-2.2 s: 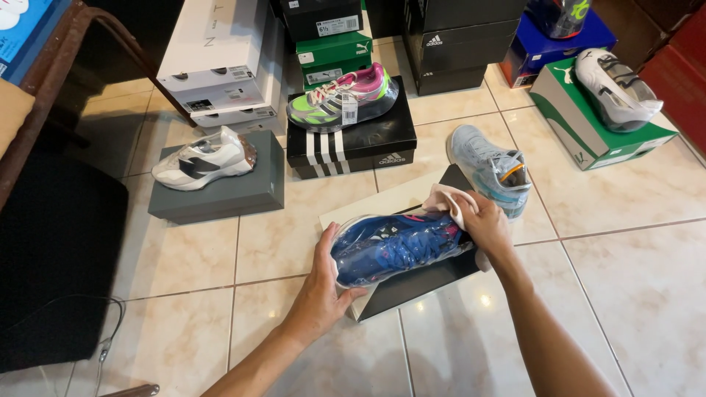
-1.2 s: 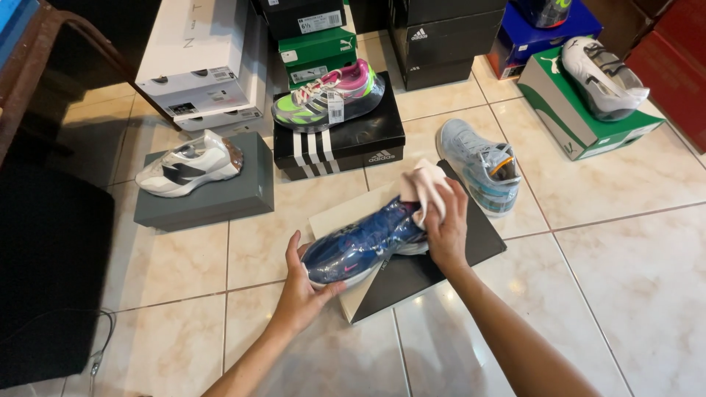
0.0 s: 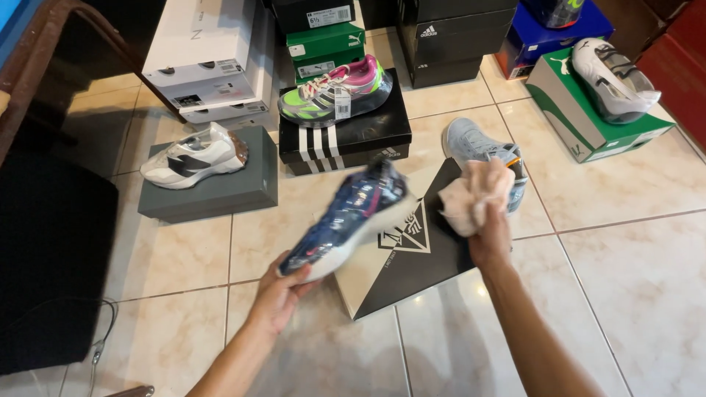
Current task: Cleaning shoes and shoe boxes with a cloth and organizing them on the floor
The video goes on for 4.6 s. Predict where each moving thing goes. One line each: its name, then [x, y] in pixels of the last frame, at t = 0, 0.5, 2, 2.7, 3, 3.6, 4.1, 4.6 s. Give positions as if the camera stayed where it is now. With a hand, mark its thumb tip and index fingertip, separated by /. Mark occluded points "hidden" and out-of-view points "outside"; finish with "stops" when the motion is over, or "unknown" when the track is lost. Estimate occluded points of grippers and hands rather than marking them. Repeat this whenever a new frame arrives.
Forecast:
dark blue sneaker in plastic wrap: [346, 221] [260, 255] [272, 291] stops
pale pink cloth: [477, 195] [389, 239] [452, 185] [376, 200] [351, 236] [348, 257] [463, 200] [326, 223]
cream and black Nike Kyrie shoe box: [410, 237] [410, 237] [389, 215] [378, 202] [387, 210] [388, 220] [369, 213] [384, 210]
left hand: [305, 271]/[302, 253] [240, 311]/[226, 300] [350, 294]/[344, 279] [350, 291]/[333, 258] [339, 295]/[329, 269] [328, 287]/[332, 277] [333, 288]/[327, 260] [333, 293]/[323, 270]
right hand: [468, 204]/[468, 193] [445, 210]/[447, 185] [420, 201]/[437, 172] [358, 226]/[364, 197] [350, 262]/[342, 234] [342, 287]/[339, 252] [438, 210]/[462, 188] [322, 259]/[316, 224]

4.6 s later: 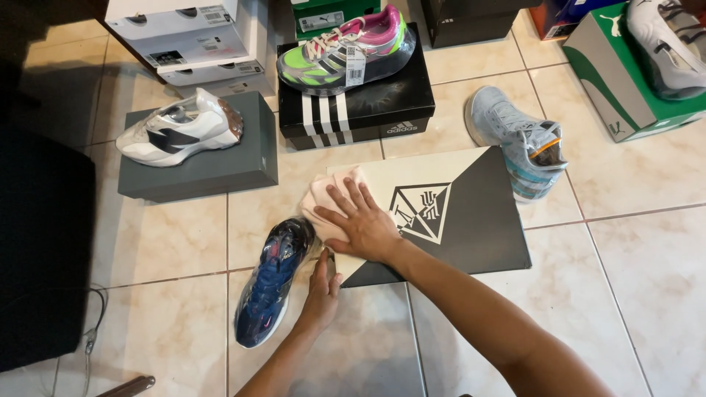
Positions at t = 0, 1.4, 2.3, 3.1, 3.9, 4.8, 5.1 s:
pale pink cloth: [331, 202] [472, 203] [467, 153] [351, 178] [336, 229] [338, 202] [474, 179]
left hand: [339, 276]/[326, 250] [366, 284]/[343, 251] [352, 277]/[331, 245] [351, 276]/[329, 245] [362, 271]/[320, 246] [381, 286]/[345, 251] [374, 283]/[338, 248]
right hand: [327, 242]/[320, 202] [442, 234]/[465, 196] [430, 172]/[456, 140] [344, 214]/[342, 172] [342, 271]/[327, 237] [341, 241]/[331, 207] [435, 200]/[459, 170]

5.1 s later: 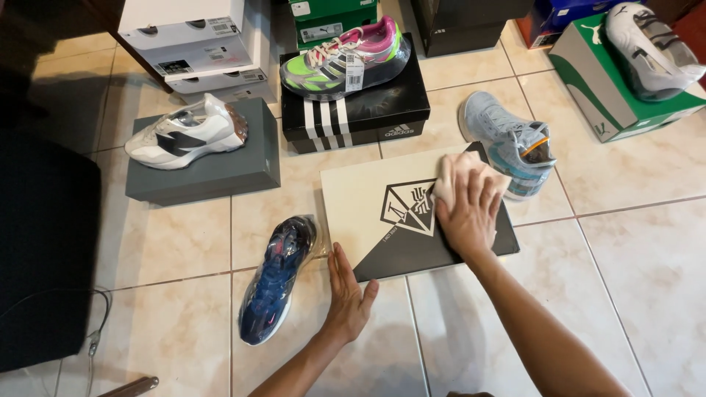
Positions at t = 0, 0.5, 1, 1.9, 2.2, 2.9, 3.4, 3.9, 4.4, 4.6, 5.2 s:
pale pink cloth: [469, 180] [394, 220] [498, 200] [603, 186] [363, 276] [372, 247] [468, 215] [519, 165] [526, 249] [524, 232] [546, 211]
cream and black Nike Kyrie shoe box: [417, 212] [422, 210] [411, 214] [417, 248] [462, 256] [453, 248] [439, 255] [419, 250] [419, 258] [411, 261] [431, 233]
left hand: [375, 280]/[339, 248] [347, 259]/[320, 244] [327, 223]/[343, 231] [346, 306]/[292, 220] [374, 333]/[324, 231] [370, 324]/[324, 240] [372, 329]/[324, 243] [365, 282]/[308, 217] [322, 226]/[316, 235] [297, 207]/[320, 236] [330, 217]/[345, 242]
right hand: [431, 201]/[454, 172] [401, 255]/[390, 224] [476, 210]/[491, 217] [573, 200]/[561, 195] [371, 302]/[358, 245] [364, 296]/[352, 251] [430, 251]/[431, 214] [530, 207]/[546, 176] [538, 249]/[518, 253] [538, 226]/[518, 241] [538, 224]/[545, 207]

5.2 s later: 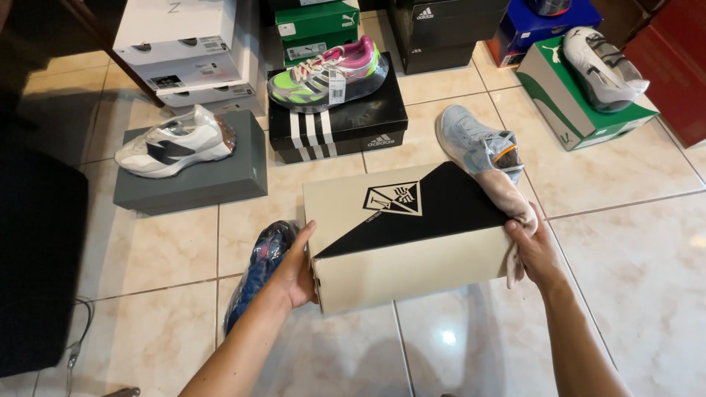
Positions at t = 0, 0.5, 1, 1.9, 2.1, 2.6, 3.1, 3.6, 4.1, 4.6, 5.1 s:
pale pink cloth: [512, 210] [340, 266] [433, 186] [395, 220] [399, 198] [374, 140] [379, 180] [460, 127] [472, 131] [375, 204] [455, 177]
cream and black Nike Kyrie shoe box: [408, 234] [417, 224] [395, 223] [378, 212] [378, 201] [410, 228] [423, 222] [418, 221] [401, 240] [401, 247] [395, 253]
left hand: [312, 219]/[329, 246] [318, 236]/[349, 258] [313, 240]/[342, 255] [348, 227]/[301, 203] [354, 224]/[299, 189] [412, 238]/[351, 164] [424, 275]/[340, 186] [409, 282]/[339, 187] [460, 232]/[419, 130] [361, 320]/[312, 213] [337, 338]/[281, 259]
right hand: [506, 221]/[511, 206] [358, 312]/[344, 267] [413, 231]/[426, 195] [427, 257]/[415, 225] [409, 233]/[404, 194] [392, 170]/[381, 145] [410, 213]/[391, 178] [481, 147]/[473, 137] [521, 141]/[503, 155] [386, 263]/[370, 187] [437, 199]/[441, 162]

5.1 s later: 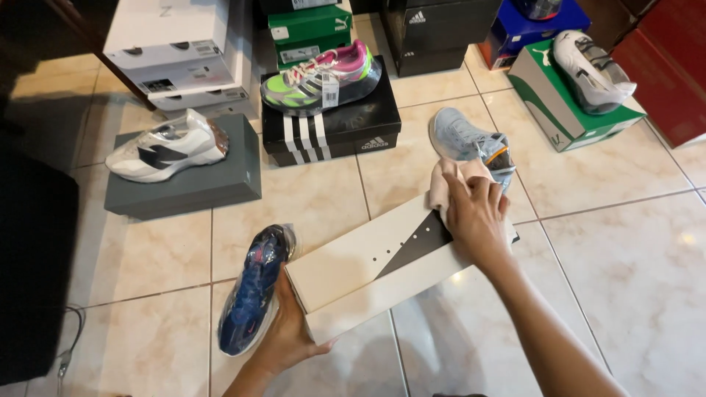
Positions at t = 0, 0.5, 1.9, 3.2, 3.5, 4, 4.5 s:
pale pink cloth: [455, 183] [453, 187] [425, 175] hidden hidden hidden hidden
cream and black Nike Kyrie shoe box: [395, 259] [410, 255] [384, 246] [379, 246] [399, 248] [389, 235] [376, 223]
left hand: [337, 344]/[281, 265] [390, 346]/[346, 256] [341, 326]/[297, 227] [307, 192]/[304, 193] [321, 182]/[313, 196] [308, 201]/[316, 212] [347, 257]/[266, 196]
right hand: [436, 205]/[441, 168] [433, 199]/[438, 171] [459, 198]/[432, 155] [466, 189]/[443, 183] [453, 200]/[432, 193] [438, 268]/[424, 258] [436, 216]/[422, 207]

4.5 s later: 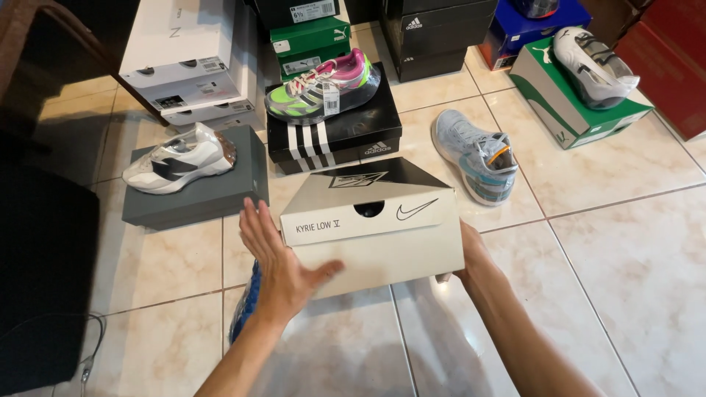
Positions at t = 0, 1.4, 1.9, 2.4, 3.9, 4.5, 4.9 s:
pale pink cloth: hidden [351, 198] [394, 163] [446, 173] [415, 197] [424, 209] [378, 248]
cream and black Nike Kyrie shoe box: [373, 226] [329, 235] [343, 224] [334, 223] [381, 249] [389, 254] [392, 250]
left hand: [343, 261]/[264, 204] [317, 295]/[272, 241] [325, 291]/[271, 221] [323, 251]/[256, 192] [320, 245]/[299, 233] [312, 257]/[305, 247] [312, 253]/[309, 245]
right hand: [434, 218]/[419, 209] [372, 233]/[360, 195] [400, 181]/[395, 156] [464, 164]/[458, 169] [389, 218]/[397, 189] [401, 235]/[410, 204] [381, 290]/[365, 261]

